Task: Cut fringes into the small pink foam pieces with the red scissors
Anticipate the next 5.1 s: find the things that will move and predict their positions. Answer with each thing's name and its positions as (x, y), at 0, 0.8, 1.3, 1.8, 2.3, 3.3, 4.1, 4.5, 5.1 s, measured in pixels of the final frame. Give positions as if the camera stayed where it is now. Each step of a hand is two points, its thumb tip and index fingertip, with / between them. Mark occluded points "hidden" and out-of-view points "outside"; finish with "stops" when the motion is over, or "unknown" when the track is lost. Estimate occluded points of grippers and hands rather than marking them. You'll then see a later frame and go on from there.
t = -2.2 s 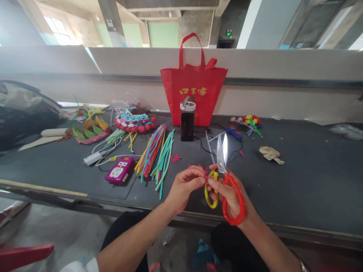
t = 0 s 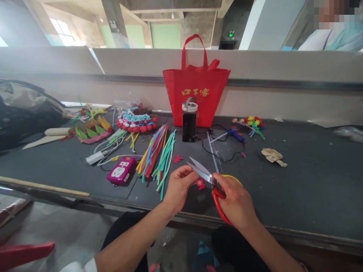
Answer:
scissors with red and yellow handles: (214, 182) (211, 181) (217, 181) (227, 178) (237, 178) (242, 173) (228, 176) (226, 176) (213, 181)
small pink foam piece: (196, 172) (195, 172) (197, 169) (187, 164) (177, 158) hidden hidden hidden hidden
left hand: (201, 173)/(198, 174) (200, 173)/(198, 174) (198, 171)/(197, 170) (191, 165)/(191, 157) (173, 158)/(178, 155) (190, 167)/(190, 170) (184, 168)/(184, 169) (186, 165)/(188, 166) (202, 168)/(197, 162)
right hand: (219, 188)/(211, 176) (216, 188)/(210, 174) (217, 184)/(214, 172) (219, 179)/(219, 172) (227, 177)/(226, 169) (231, 178)/(230, 167) (223, 183)/(220, 172) (221, 183)/(221, 163) (215, 188)/(211, 169)

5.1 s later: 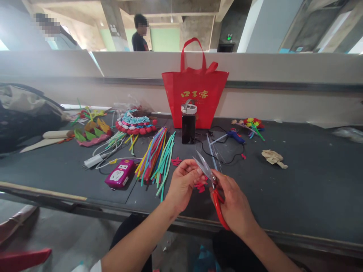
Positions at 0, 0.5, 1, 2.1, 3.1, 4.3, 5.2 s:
scissors with red and yellow handles: (213, 184) (215, 183) (215, 183) (215, 183) (221, 180) (227, 177) (212, 187)
small pink foam piece: (200, 172) (196, 171) (196, 170) (196, 171) (203, 170) (213, 179) (199, 173)
left hand: (202, 171)/(197, 165) (201, 172)/(191, 166) (201, 171)/(191, 167) (201, 172)/(192, 169) (204, 171)/(194, 166) (214, 180)/(212, 179) (201, 172)/(199, 173)
right hand: (216, 191)/(211, 171) (217, 190)/(213, 173) (219, 190)/(214, 174) (219, 190)/(214, 174) (212, 186)/(211, 175) (215, 180)/(220, 166) (213, 192)/(208, 176)

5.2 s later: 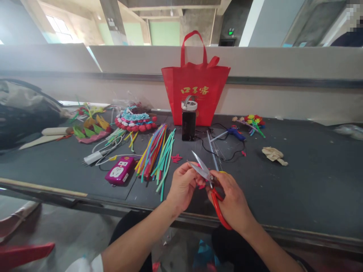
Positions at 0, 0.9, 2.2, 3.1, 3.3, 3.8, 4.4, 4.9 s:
scissors with red and yellow handles: (212, 184) (214, 185) (217, 183) (228, 174) (231, 173) (233, 172) (235, 174) (218, 180)
small pink foam piece: (199, 169) (199, 171) (197, 169) (212, 179) (213, 178) (213, 177) (214, 178) (200, 167)
left hand: (201, 169)/(199, 170) (203, 170)/(199, 172) (201, 169)/(196, 172) (213, 181)/(213, 179) (214, 181)/(213, 179) (214, 181)/(213, 177) (214, 180)/(212, 177) (202, 169)/(201, 166)
right hand: (213, 189)/(208, 172) (214, 190)/(210, 177) (221, 189)/(214, 177) (216, 181)/(215, 168) (217, 180)/(219, 167) (217, 180)/(222, 166) (217, 179)/(223, 166) (222, 187)/(213, 172)

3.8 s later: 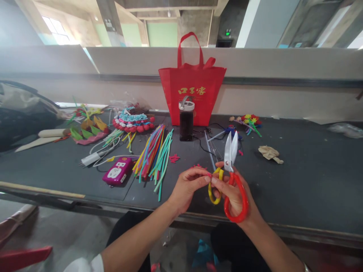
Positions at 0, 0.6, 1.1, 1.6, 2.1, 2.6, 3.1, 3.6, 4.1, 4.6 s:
scissors with red and yellow handles: (229, 172) (230, 173) (215, 179) (214, 179) (215, 180) (217, 180) (216, 182) stops
small pink foam piece: (210, 176) (210, 177) (197, 166) (197, 169) (197, 170) (199, 167) (198, 170) stops
left hand: (211, 180)/(209, 176) (210, 179)/(208, 176) (199, 169)/(198, 166) (202, 170)/(200, 169) (201, 171)/(198, 172) stops
right hand: (213, 179)/(218, 165) (214, 179)/(219, 166) (219, 186)/(210, 171) (221, 185)/(212, 172) (221, 185)/(213, 173) (221, 186)/(214, 174) (221, 189)/(214, 176) (222, 189)/(215, 177) (221, 189)/(214, 177) (219, 189)/(214, 177)

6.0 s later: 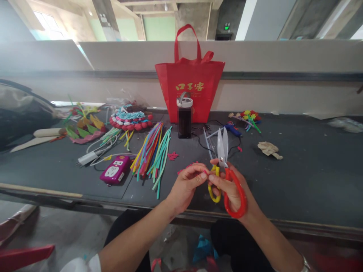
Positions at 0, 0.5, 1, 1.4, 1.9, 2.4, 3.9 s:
scissors with red and yellow handles: (224, 168) (231, 169) (223, 174) (213, 178) (212, 177) (216, 178) (231, 173)
small pink foam piece: (207, 174) (211, 169) (206, 172) (194, 165) (194, 166) (196, 164) (173, 155)
left hand: (208, 175)/(208, 174) (209, 175)/(208, 170) (206, 172)/(205, 172) (196, 166)/(193, 167) (197, 167)/(193, 168) (196, 166)/(194, 166) (170, 157)/(175, 154)
right hand: (211, 175)/(212, 162) (216, 171)/(222, 159) (213, 177)/(215, 164) (218, 183)/(211, 170) (220, 183)/(212, 171) (221, 183)/(214, 171) (220, 179)/(220, 169)

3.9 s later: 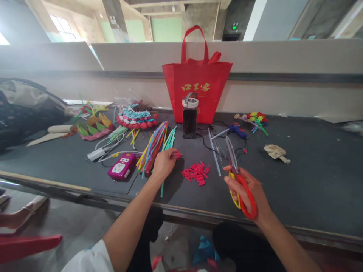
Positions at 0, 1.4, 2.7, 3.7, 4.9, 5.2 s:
scissors with red and yellow handles: (236, 174) (218, 177) (217, 180) (217, 181) (231, 168) (233, 169)
small pink foam piece: hidden (199, 161) (207, 163) (206, 169) (213, 173) (214, 173)
left hand: (175, 156)/(179, 153) (202, 161)/(199, 162) (209, 168)/(208, 168) (209, 168)/(207, 170) (214, 176)/(214, 175) (213, 174)/(212, 173)
right hand: (225, 179)/(225, 169) (215, 181)/(214, 168) (217, 185)/(214, 171) (217, 186)/(212, 173) (216, 176)/(218, 162) (216, 173)/(222, 161)

